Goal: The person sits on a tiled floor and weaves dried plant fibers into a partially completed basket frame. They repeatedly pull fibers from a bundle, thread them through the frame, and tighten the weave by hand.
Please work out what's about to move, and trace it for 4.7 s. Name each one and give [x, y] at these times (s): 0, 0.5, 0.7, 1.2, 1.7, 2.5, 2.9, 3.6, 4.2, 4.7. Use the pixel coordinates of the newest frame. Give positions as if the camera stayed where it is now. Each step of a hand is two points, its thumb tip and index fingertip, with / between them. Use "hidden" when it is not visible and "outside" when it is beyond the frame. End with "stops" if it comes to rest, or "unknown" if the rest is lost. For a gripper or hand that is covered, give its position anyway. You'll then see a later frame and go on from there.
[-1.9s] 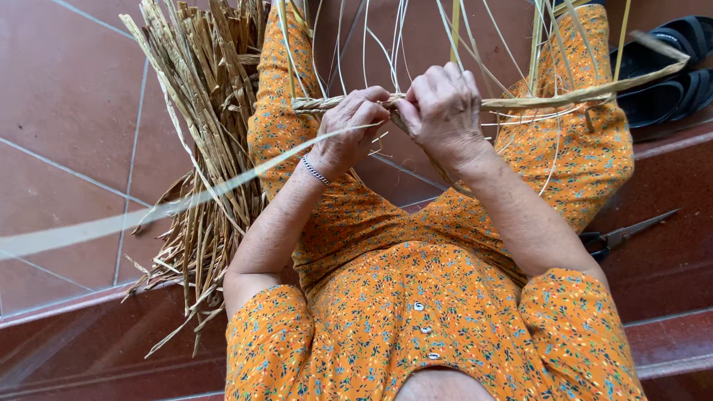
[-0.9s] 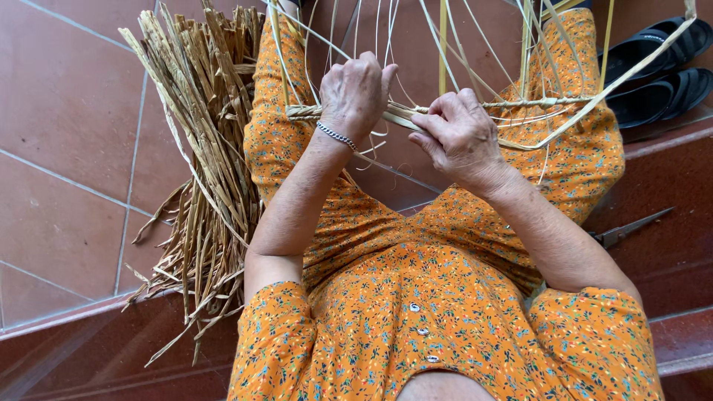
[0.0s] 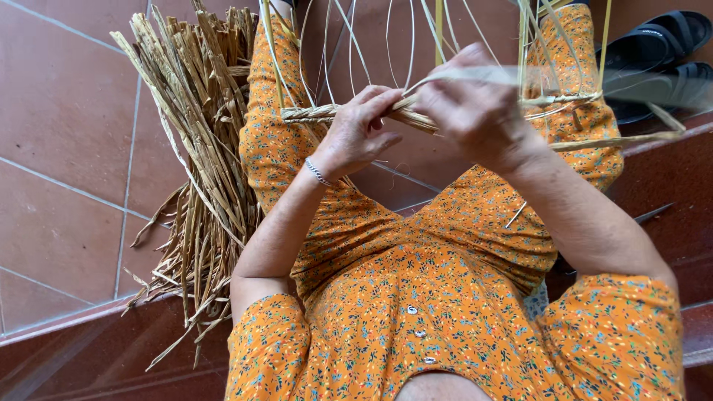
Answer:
wire basket frame with woven rim: [437, 65] [437, 58] [439, 61] [440, 65] [437, 59] [439, 49] [432, 28] [416, 20] [432, 55] [432, 61]
dried plant fiber strand: [568, 146] [570, 147] [529, 164] [544, 147] [540, 142] [574, 142] [514, 136] [520, 142] [534, 154] [514, 149]
dried plant fiber strand: hidden hidden hidden hidden hidden hidden [167, 118] [169, 94] [375, 103] [636, 114]
left hand: [398, 136]/[402, 94] [413, 113]/[398, 72] [402, 106]/[393, 51] [397, 95]/[408, 71] [385, 74]/[386, 72] [394, 71]/[384, 22] [190, 54]/[184, 50] [220, 124]/[218, 121] [366, 133]/[364, 115] [387, 84]/[380, 82]
right hand: [423, 109]/[434, 101] [393, 80]/[403, 75] [425, 66]/[445, 55] [595, 89]/[615, 81] [621, 72]/[652, 39] [453, 112]/[464, 120] [519, 100]/[529, 90] [406, 109]/[400, 97] unknown

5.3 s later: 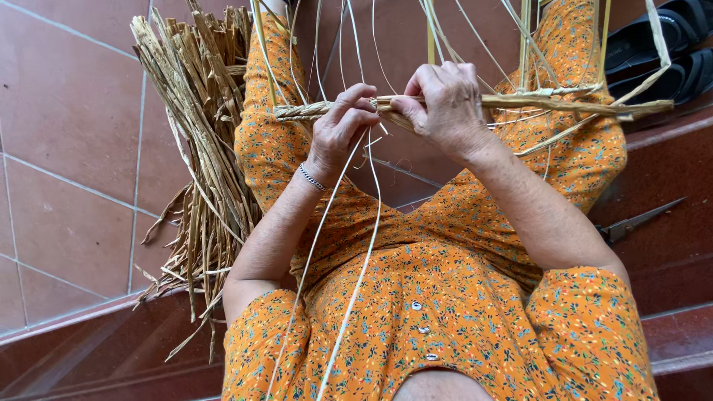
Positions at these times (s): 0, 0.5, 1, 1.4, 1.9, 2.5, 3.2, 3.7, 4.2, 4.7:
wire basket frame with woven rim: [432, 58] [433, 66] [428, 63] [431, 58] [428, 49] [418, 16] [426, 47] [431, 52] stops
dried plant fiber strand: [546, 143] [546, 150] [541, 138] [554, 92] [577, 84] [518, 127] [532, 133] [559, 59] [597, 119] [589, 127]
dried plant fiber strand: [535, 102] [544, 110] [537, 94] [560, 117] [578, 47] [543, 79] [466, 76] [577, 125] [578, 125] [593, 162]
left hand: [380, 119]/[372, 116] [375, 83]/[366, 79] [374, 83]/[368, 87] [388, 117]/[397, 84] [402, 95]/[403, 84] [420, 92]/[405, 88] [405, 107]/[404, 50] [408, 114]/[394, 115] [410, 71]/[397, 67] [401, 71]/[386, 21]
right hand: [395, 104]/[416, 98] [403, 116]/[408, 107] [420, 122]/[424, 114] [426, 102]/[429, 98] [435, 51]/[441, 40] [475, 56]/[474, 66] [440, 93]/[445, 66] [410, 83]/[434, 83] [433, 107]/[448, 105] [455, 129]/[460, 117]

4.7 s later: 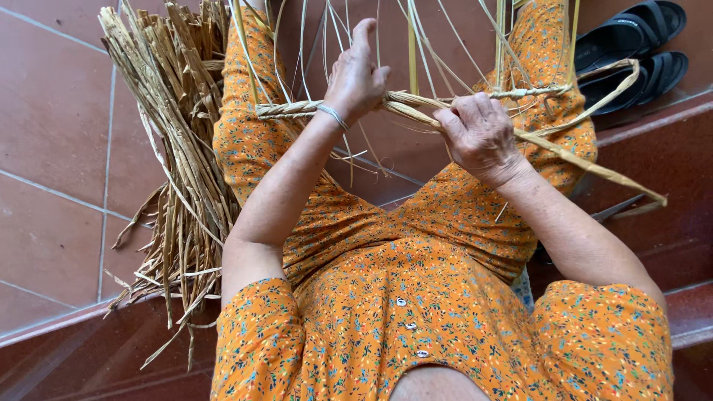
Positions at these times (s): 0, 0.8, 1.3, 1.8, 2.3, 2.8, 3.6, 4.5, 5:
wire basket frame with woven rim: [413, 56] [418, 55] [414, 39] [410, 28] outside outside [418, 42] [423, 28] [416, 22]
dried plant fiber strand: [563, 126] [528, 57] outside outside outside outside [488, 45] [543, 47] [644, 99]
dried plant fiber strand: [568, 158] [545, 128] [578, 104] [567, 86] [548, 52] [512, 94] [464, 147] [503, 151] [520, 168]
left hand: [384, 70]/[369, 20] [401, 119]/[411, 88] [388, 68]/[377, 42] [398, 54]/[384, 46] [416, 43]/[412, 44] [415, 52]/[416, 40] [405, 90]/[401, 100] [416, 79]/[398, 73] [441, 55]/[447, 39]
right hand: [438, 127]/[442, 116] [650, 44]/[653, 31] [424, 69]/[420, 63] [434, 56]/[443, 54] outside [475, 14]/[466, 22] [520, 69]/[500, 76] [583, 96]/[563, 101] [676, 158]/[645, 139]

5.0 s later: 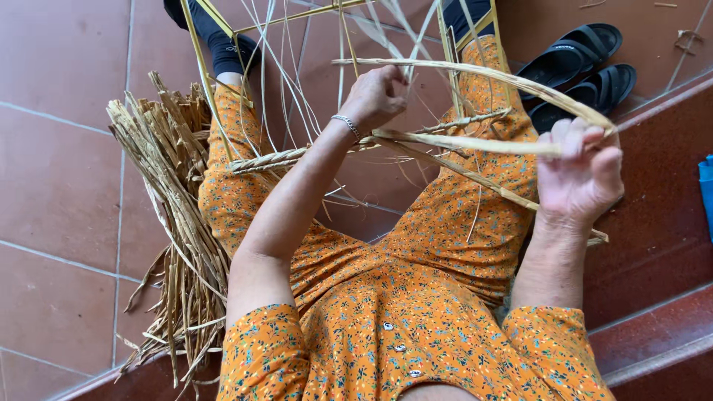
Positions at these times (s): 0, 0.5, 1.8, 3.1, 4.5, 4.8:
wire basket frame with woven rim: [356, 76] [293, 44] [293, 44] [356, 88] [360, 87] [355, 80]
dried plant fiber strand: [568, 109] hidden hidden [526, 126] [531, 182] [439, 139]
dried plant fiber strand: [490, 186] [456, 132] [456, 132] [562, 140] hidden hidden
left hand: [399, 97]/[403, 84] [442, 8]/outside outside [384, 144]/[390, 109] [389, 118]/[363, 69] [391, 118]/[388, 113]
right hand: [610, 157]/[580, 143] [529, 79]/[527, 38] outside [432, 112]/[440, 106] [427, 147]/[433, 144] [432, 154]/[434, 135]

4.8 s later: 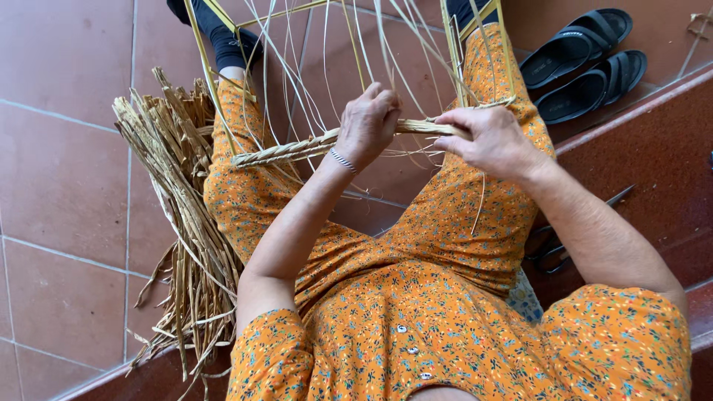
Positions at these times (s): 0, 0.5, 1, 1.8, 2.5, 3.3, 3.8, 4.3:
dried plant fiber strand: [446, 129] [560, 137] [594, 173] [505, 201] [593, 200] [560, 105] [540, 51] [598, 77]
dried plant fiber strand: hidden hidden hidden [541, 165] [581, 146] [544, 151] [556, 152] [570, 152]
left hand: [397, 110]/[393, 105] [424, 141]/[412, 124] [408, 127]/[405, 119] [385, 89]/[365, 64] [411, 118]/[419, 96] [429, 115]/[432, 103] [423, 108]/[430, 96] [441, 131]/[438, 126]
right hand: [439, 145]/[440, 126] [447, 101]/[447, 103] [420, 114]/[438, 105] [556, 168]/[555, 179] [464, 135]/[469, 132] unknown

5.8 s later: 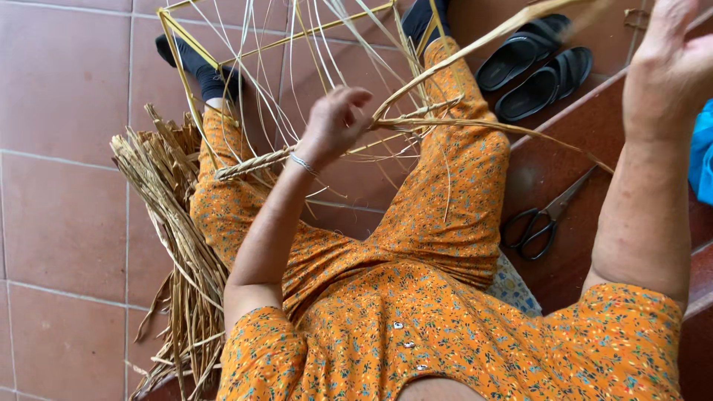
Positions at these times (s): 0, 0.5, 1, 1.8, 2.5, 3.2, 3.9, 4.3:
wire basket frame with woven rim: [317, 76] [323, 81] [324, 86] [324, 90] [326, 86] [329, 88] [327, 92] [324, 93]
dried plant fiber strand: [490, 37] [494, 33] [500, 84] [511, 120] [508, 136] [519, 126] [531, 129] [492, 193]
dried plant fiber strand: [507, 128] [502, 147] [505, 150] [524, 154] [515, 166] [523, 114] [551, 124] [517, 188]
left hand: [365, 109]/[365, 91] [376, 108]/[375, 99] [377, 105]/[377, 104] [382, 112]/[374, 108] [394, 102]/[386, 91] [394, 130]/[395, 104] [406, 131]/[403, 120] [396, 109]/[393, 103]

